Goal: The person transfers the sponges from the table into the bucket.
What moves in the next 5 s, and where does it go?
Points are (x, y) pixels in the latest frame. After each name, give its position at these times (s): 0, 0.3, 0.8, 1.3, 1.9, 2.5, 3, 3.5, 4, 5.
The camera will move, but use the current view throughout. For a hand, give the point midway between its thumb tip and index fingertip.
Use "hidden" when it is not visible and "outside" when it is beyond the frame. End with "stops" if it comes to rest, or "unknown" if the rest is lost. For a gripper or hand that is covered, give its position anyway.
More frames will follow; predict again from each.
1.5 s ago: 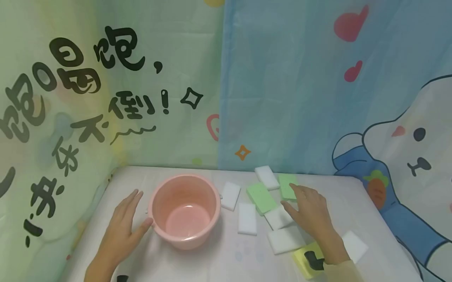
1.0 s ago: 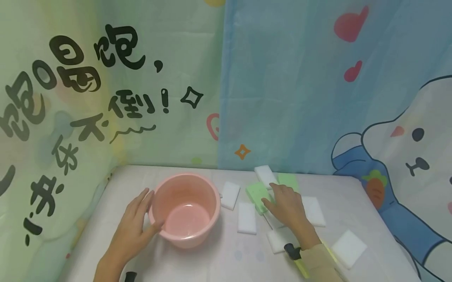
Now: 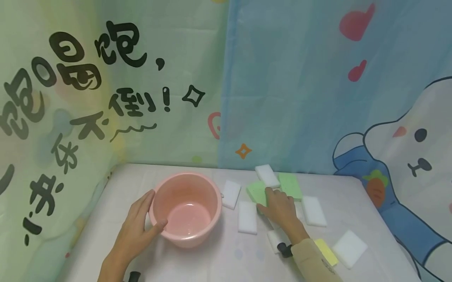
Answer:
green sponge: (258, 194) (259, 193) (260, 185) (254, 174) (227, 179) (193, 193) (184, 207) (186, 222) stops
right hand: (275, 197) (276, 195) (278, 185) (272, 177) (247, 181) (218, 192) (207, 204) (206, 206) (226, 190) (290, 201)

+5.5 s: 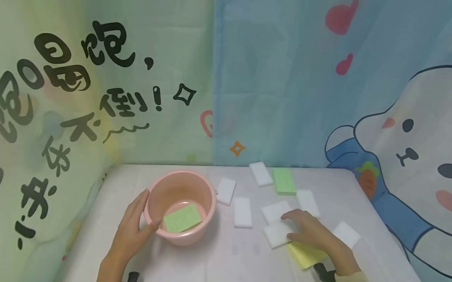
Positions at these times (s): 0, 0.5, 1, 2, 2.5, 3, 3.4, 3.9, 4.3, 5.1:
white sponge: (280, 234) (280, 234) (280, 236) (278, 236) (275, 234) (263, 216) (251, 201) (221, 190) (191, 192) (179, 218)
right hand: (294, 221) (293, 226) (293, 228) (291, 227) (290, 225) (279, 209) (267, 197) (241, 186) (214, 187) (197, 197)

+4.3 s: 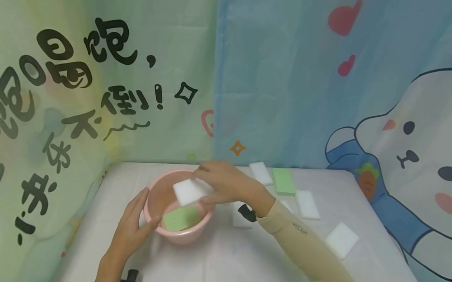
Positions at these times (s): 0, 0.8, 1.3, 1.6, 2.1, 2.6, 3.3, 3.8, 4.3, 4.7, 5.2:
white sponge: (192, 191) (179, 217) stops
white sponge: (277, 213) (277, 213) (277, 213) (277, 213) (277, 213) (277, 213) (274, 213) (273, 212) (272, 205) (267, 200) (255, 193)
right hand: (214, 186) (197, 196) (218, 185) (232, 187) (264, 192) (286, 200) (289, 205) (289, 204) (287, 199) (282, 196) (272, 191)

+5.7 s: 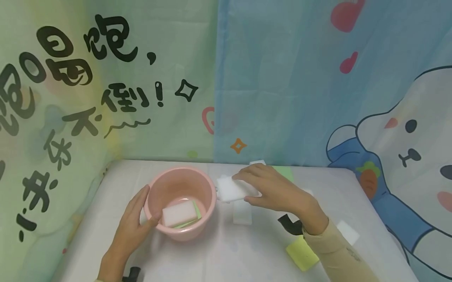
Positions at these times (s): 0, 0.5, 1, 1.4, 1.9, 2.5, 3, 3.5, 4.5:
white sponge: (234, 187) (203, 187) (180, 197) (175, 206) (178, 210) stops
right hand: (253, 186) (226, 184) (203, 192) (197, 199) (202, 195) (248, 197) (282, 204) (300, 217) (317, 238)

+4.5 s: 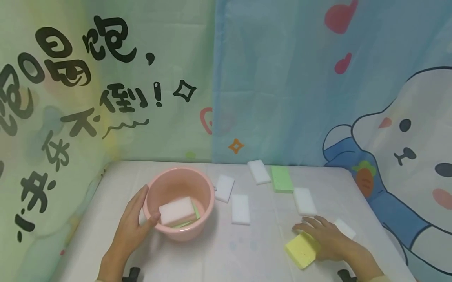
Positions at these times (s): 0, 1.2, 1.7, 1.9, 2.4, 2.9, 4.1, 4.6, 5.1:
yellow sponge: (304, 248) (275, 223) (261, 208) (255, 203) (229, 190) (196, 189) (170, 206) (173, 209) (174, 209)
right hand: (315, 236) (287, 218) (274, 204) (269, 199) (246, 188) (215, 187) (192, 200) (193, 197) (224, 183)

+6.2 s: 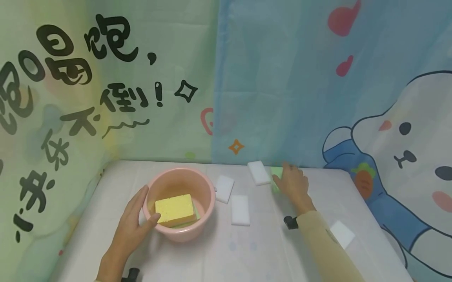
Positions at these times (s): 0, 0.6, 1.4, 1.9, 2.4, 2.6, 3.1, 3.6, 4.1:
green sponge: (278, 177) (278, 177) (277, 172) (262, 168) (236, 171) (221, 173) (188, 184) (173, 198) (174, 203)
right hand: (291, 168) (291, 177) (291, 169) (276, 168) (251, 171) (239, 173) (208, 184) (194, 195) (190, 196)

